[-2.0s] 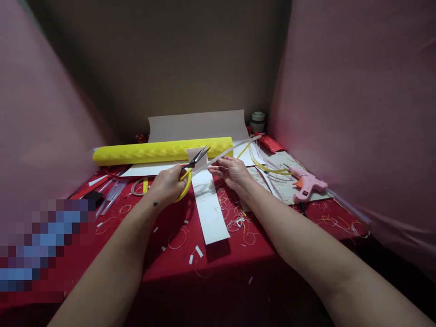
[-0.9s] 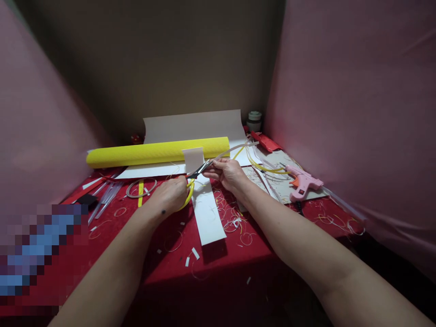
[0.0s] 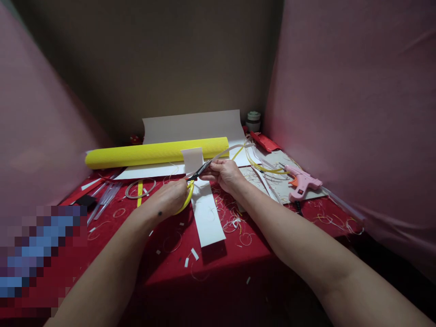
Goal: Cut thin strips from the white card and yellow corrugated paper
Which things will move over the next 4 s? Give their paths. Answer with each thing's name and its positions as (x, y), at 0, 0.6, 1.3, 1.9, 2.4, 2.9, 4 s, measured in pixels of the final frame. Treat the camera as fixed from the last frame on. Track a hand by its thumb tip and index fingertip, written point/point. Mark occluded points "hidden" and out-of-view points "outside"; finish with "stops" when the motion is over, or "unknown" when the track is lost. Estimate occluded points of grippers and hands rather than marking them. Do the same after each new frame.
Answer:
long thin white and yellow paper strip: (208, 164) (207, 164) (207, 164) (207, 163) (207, 164) (207, 164) (196, 172)
right hand: (208, 165)/(207, 164) (214, 158)/(215, 159) (210, 159)/(210, 163) (207, 163)/(208, 164) (211, 160)/(211, 163) (207, 163)/(210, 163) (215, 159)/(214, 159)

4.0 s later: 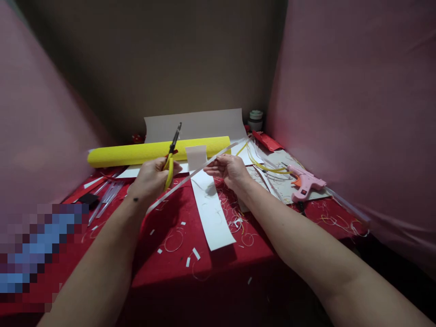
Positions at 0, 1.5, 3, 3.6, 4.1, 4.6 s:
yellow-handled scissors: hidden (180, 164) (176, 163) (185, 162) (196, 169) (147, 160)
long thin white and yellow paper strip: (198, 171) (196, 173) (191, 176) (193, 175) (213, 191) (239, 211)
right hand: (216, 158)/(216, 158) (206, 168)/(208, 168) (213, 162)/(214, 161) (201, 174)/(195, 177) unknown

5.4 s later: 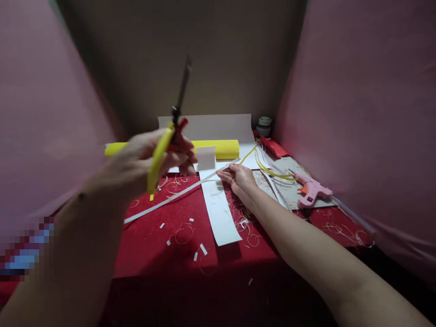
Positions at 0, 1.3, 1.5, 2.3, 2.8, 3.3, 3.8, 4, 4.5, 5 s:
yellow-handled scissors: hidden (211, 176) (212, 176) (197, 154) (196, 164) (190, 162) (191, 160) (182, 157) (173, 155) (180, 156)
long thin white and yellow paper strip: (185, 191) (208, 176) (208, 176) (203, 179) (206, 175) (211, 169) (213, 168) stops
right hand: (229, 165)/(231, 164) (225, 164)/(228, 165) (224, 165)/(226, 166) (227, 164)/(229, 165) (231, 159)/(233, 159) (228, 162)/(228, 162) (225, 164)/(226, 164) (229, 162)/(230, 161) (232, 160)/(233, 160) (233, 158)/(234, 158)

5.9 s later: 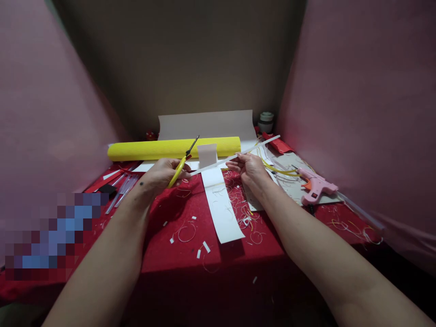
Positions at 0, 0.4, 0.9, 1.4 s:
yellow-handled scissors: (185, 159) (180, 154) (184, 156) (152, 154)
long thin white and yellow paper strip: (215, 164) (214, 164) (195, 165) (232, 74)
left hand: (192, 177)/(190, 172) (191, 171)/(189, 165) (189, 173)/(190, 165) (170, 152)/(163, 153)
right hand: (237, 154)/(239, 154) (229, 160)/(227, 165) (207, 166)/(204, 169) (302, 24)/(285, 21)

